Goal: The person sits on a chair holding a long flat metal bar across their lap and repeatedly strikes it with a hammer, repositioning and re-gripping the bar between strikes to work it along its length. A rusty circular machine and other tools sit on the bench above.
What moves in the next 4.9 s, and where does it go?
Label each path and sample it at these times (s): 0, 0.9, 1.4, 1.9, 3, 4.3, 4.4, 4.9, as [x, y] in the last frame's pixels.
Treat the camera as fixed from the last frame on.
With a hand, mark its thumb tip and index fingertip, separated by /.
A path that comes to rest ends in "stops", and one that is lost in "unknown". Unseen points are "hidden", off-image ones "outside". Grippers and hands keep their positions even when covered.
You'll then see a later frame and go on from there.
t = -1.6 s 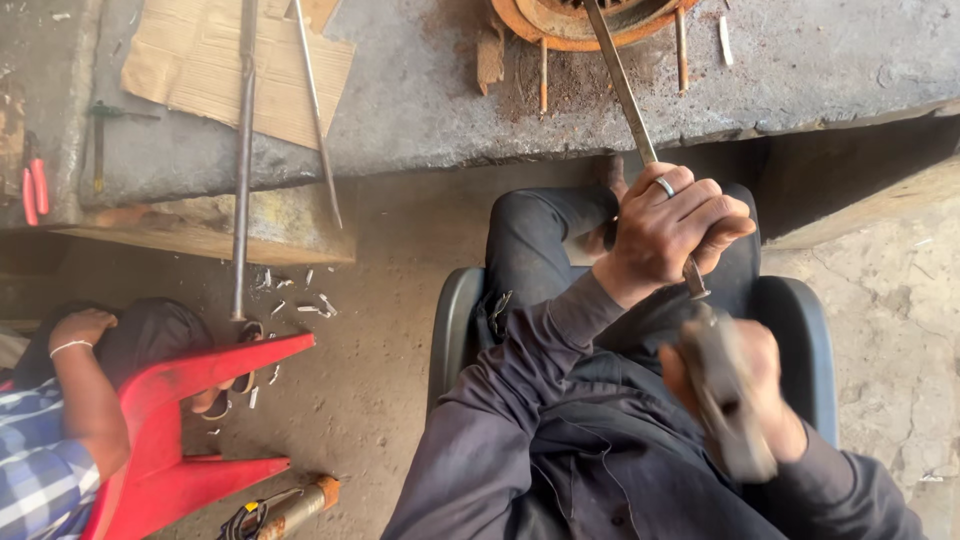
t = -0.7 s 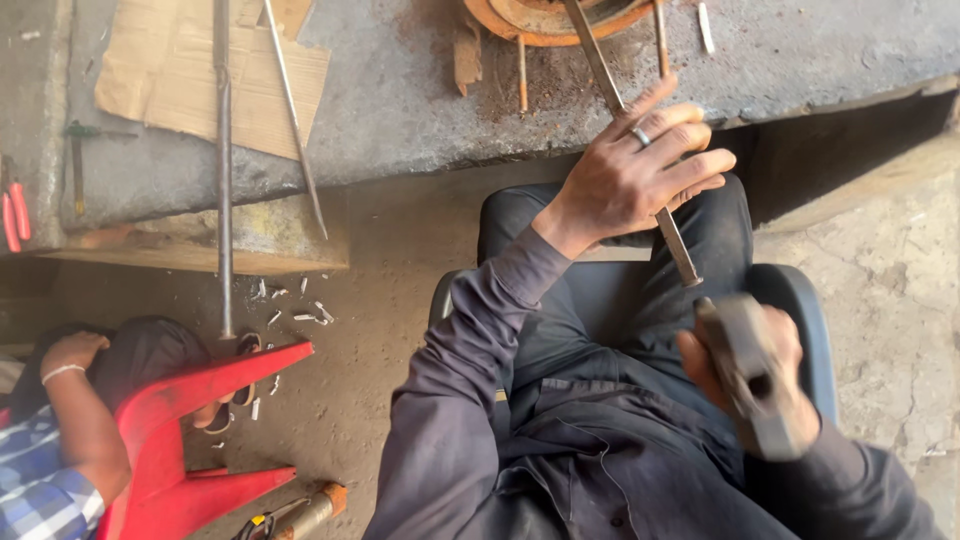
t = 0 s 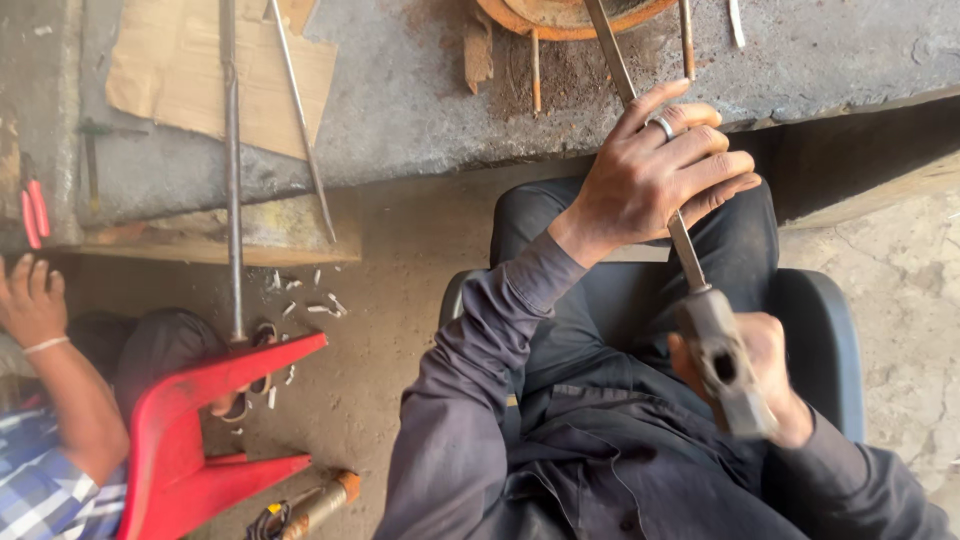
short-handled sledge hammer: [722, 364] [732, 335] [752, 289] [808, 245] [780, 206] [794, 204] stops
long flat metal bar: [631, 105] [661, 81] [656, 63] [647, 47] [647, 37] [654, 37] stops
left hand: [751, 180]/[739, 163] [790, 149]/[774, 134] [784, 144]/[771, 127] [758, 120]/[768, 81] [714, 197]/[734, 204] [606, 205]/[601, 202] [602, 206]/[596, 202] [602, 209]/[596, 208]
right hand: [673, 353]/[699, 368] [685, 312]/[700, 323] [708, 288]/[724, 295] [723, 222]/[733, 187] [702, 191]/[691, 185] [712, 194]/[698, 190] stops

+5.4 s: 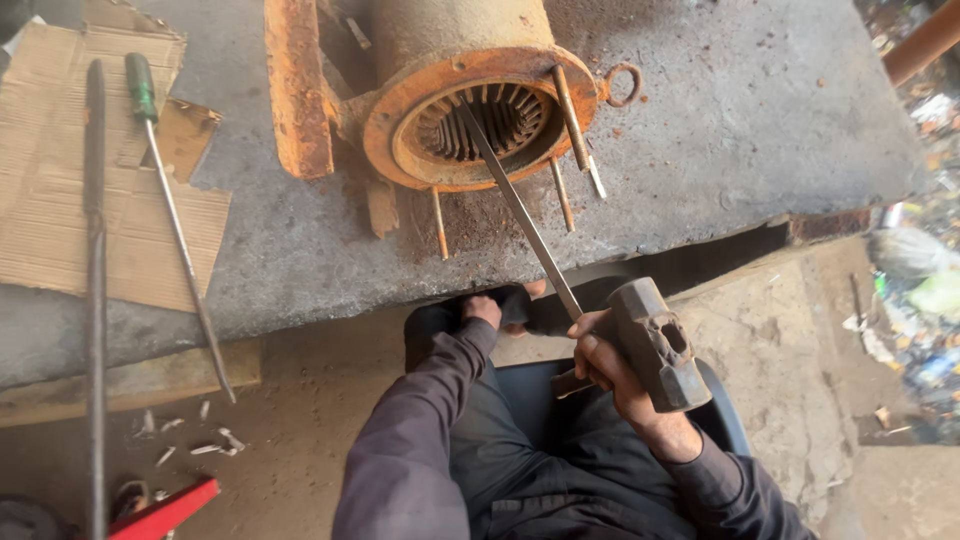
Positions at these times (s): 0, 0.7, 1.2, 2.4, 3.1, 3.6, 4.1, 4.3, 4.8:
short-handled sledge hammer: [654, 347] [653, 349] [653, 349] [560, 462] outside outside outside outside outside
long flat metal bar: [521, 212] [519, 216] [519, 215] [474, 293] [442, 397] [460, 378] [460, 389] [461, 397] [457, 380]
left hand: [498, 309]/[493, 307] [539, 321]/[542, 307] [610, 337]/[612, 334] [545, 408]/[545, 359] [494, 539]/outside [510, 511]/[484, 515] outside outside [515, 531]/outside
right hand: [590, 338]/[578, 334] [586, 345]/[575, 338] [588, 343]/[574, 338] [511, 470]/[503, 454] outside outside outside outside outside

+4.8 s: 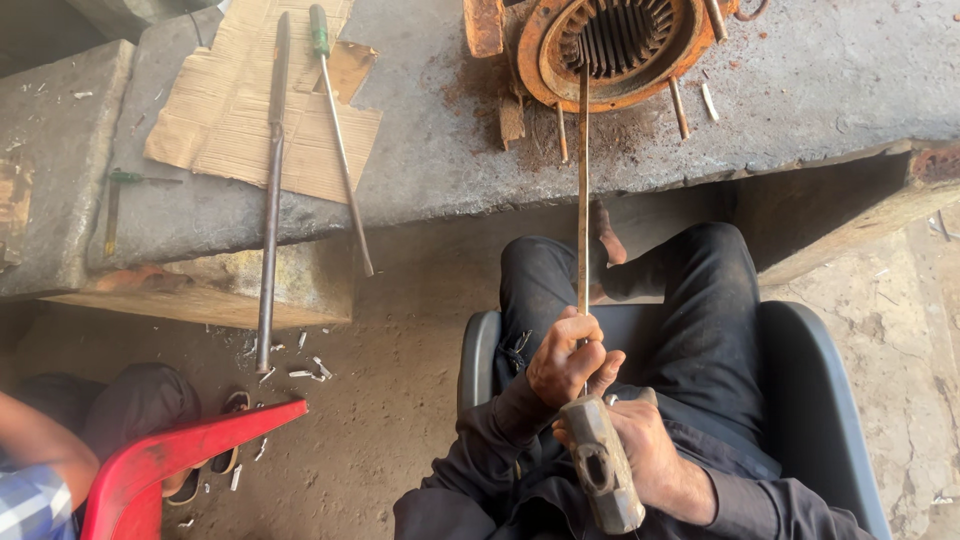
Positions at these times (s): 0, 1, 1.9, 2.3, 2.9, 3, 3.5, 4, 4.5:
short-handled sledge hammer: [603, 462] [620, 448] [638, 450] [653, 445] [663, 447] [664, 443] [712, 477] outside [643, 535]
left hand: [622, 352]/[591, 360] [634, 331]/[605, 341] [583, 331]/[584, 295] [564, 328]/[567, 321] [642, 327]/[617, 288] [667, 352]/[658, 318] [670, 334]/[639, 323] [667, 333]/[642, 321] [670, 331]/[645, 316]
right hand: [569, 447]/[565, 426] [572, 431]/[575, 411] [578, 429]/[581, 411] [585, 425]/[586, 413] [588, 428]/[589, 411] [589, 427]/[591, 413] [621, 476]/[627, 408] [597, 511]/[617, 511] [594, 492]/[593, 481]

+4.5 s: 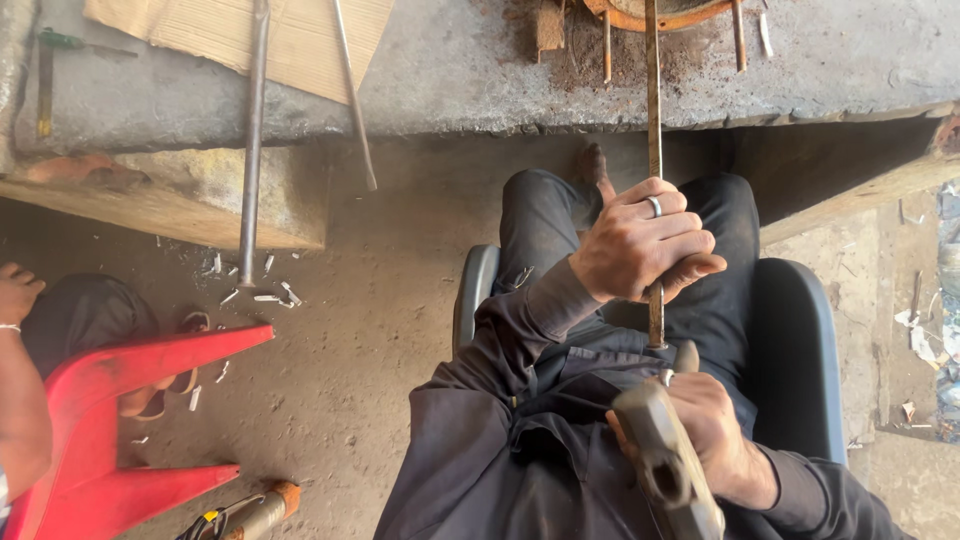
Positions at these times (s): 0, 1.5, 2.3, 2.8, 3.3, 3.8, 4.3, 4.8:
short-handled sledge hammer: [669, 459] [692, 435] [703, 429] [698, 414] [705, 388] [688, 405] [732, 415] [730, 399]
long flat metal bar: [655, 162] [668, 155] [670, 142] [669, 143] [668, 139] [673, 138] [684, 126] [687, 111]
left hand: [728, 267]/[701, 251] [744, 265]/[708, 248] [732, 249]/[690, 235] [722, 234]/[687, 233] [715, 226]/[682, 226] [720, 213]/[689, 217] [732, 205]/[700, 212] [736, 189]/[703, 197]
right hand: [620, 419]/[622, 409] [661, 427]/[661, 409] [677, 417]/[673, 391] [672, 415]/[676, 400] [684, 399]/[683, 386] [663, 406]/[676, 383] [695, 379]/[697, 361] [687, 351]/[702, 348]

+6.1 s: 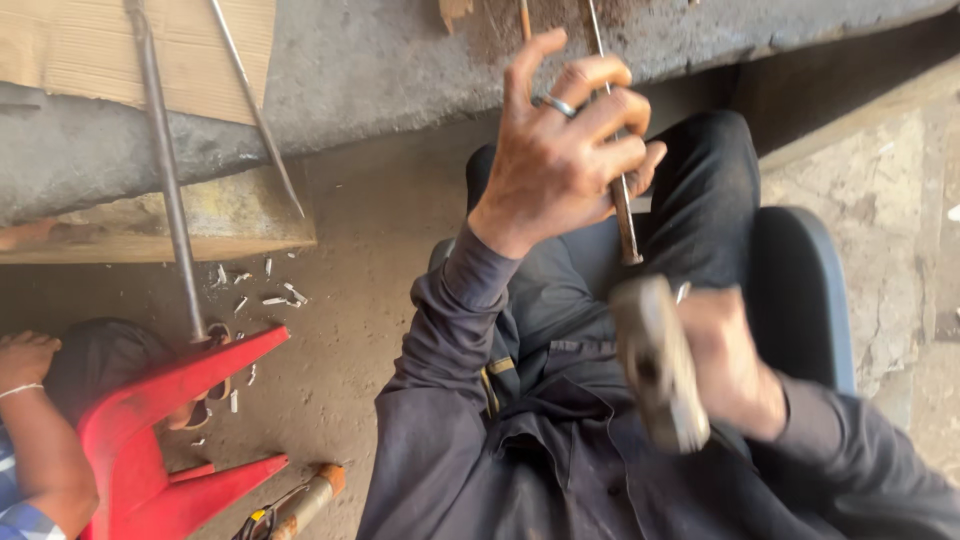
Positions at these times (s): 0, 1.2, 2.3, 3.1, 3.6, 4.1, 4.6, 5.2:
short-handled sledge hammer: [660, 363] [644, 316] [764, 383] [760, 373] [751, 371] [719, 426] [591, 471] [597, 446]
long flat metal bar: [603, 67] [589, 21] [605, 178] [577, 153] [566, 146] [553, 163] [550, 167] [552, 156]
left hand: [653, 146]/[620, 156] [635, 98]/[602, 113] [681, 359]/[629, 318] [657, 333]/[610, 292] [630, 330]/[588, 287] [622, 334]/[582, 281] [620, 325]/[581, 277] [629, 306]/[593, 264]
right hand: [636, 351]/[637, 329] [621, 271]/[616, 278] [707, 381]/[738, 398] [703, 376]/[732, 389] [697, 379]/[724, 390] [670, 424]/[678, 421] [575, 453]/[576, 423] [577, 435]/[570, 401]

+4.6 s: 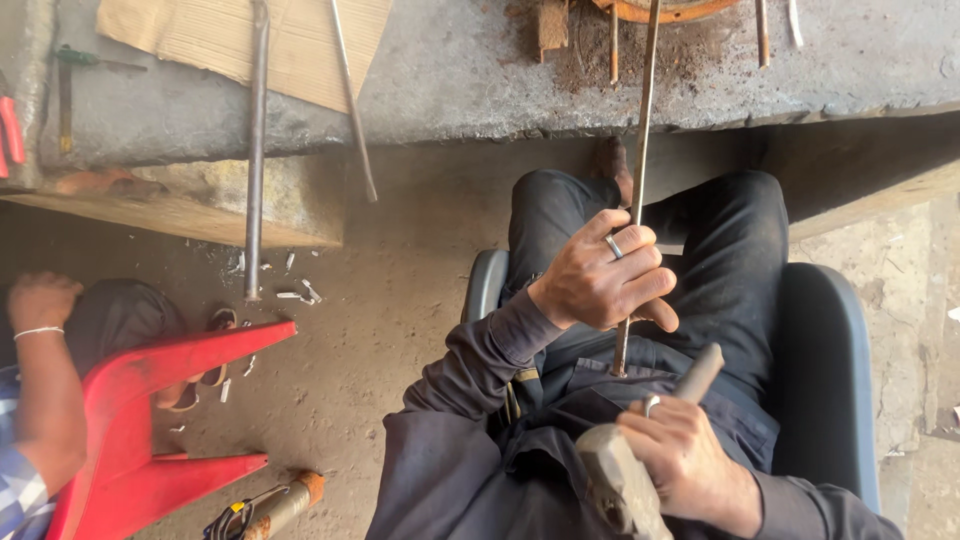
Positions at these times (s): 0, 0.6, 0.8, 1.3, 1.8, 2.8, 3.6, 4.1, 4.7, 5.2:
short-handled sledge hammer: [627, 477] [635, 452] [636, 447] [643, 466] [606, 450] [618, 427] [608, 412] [607, 438] [600, 400] [590, 379]
long flat metal bar: [641, 177] [642, 169] [641, 164] [640, 172] [639, 174] [639, 155] [616, 150] [623, 165] [620, 159] [615, 142]
left hand: [687, 325]/[652, 279] [696, 310]/[664, 270] [695, 306]/[664, 267] [692, 300]/[663, 261] [690, 284]/[656, 256] [673, 272]/[637, 256] [629, 264]/[606, 256] [643, 291]/[616, 281] [640, 263]/[618, 253] [631, 251]/[608, 241]
right hand: [611, 459]/[617, 428] [615, 440]/[613, 405] [620, 434]/[618, 398] [629, 450]/[635, 428] [598, 437]/[606, 413] [615, 402]/[607, 383] [598, 420]/[607, 397] [594, 443]/[604, 421] [592, 400]/[600, 377] [589, 380]/[594, 356]

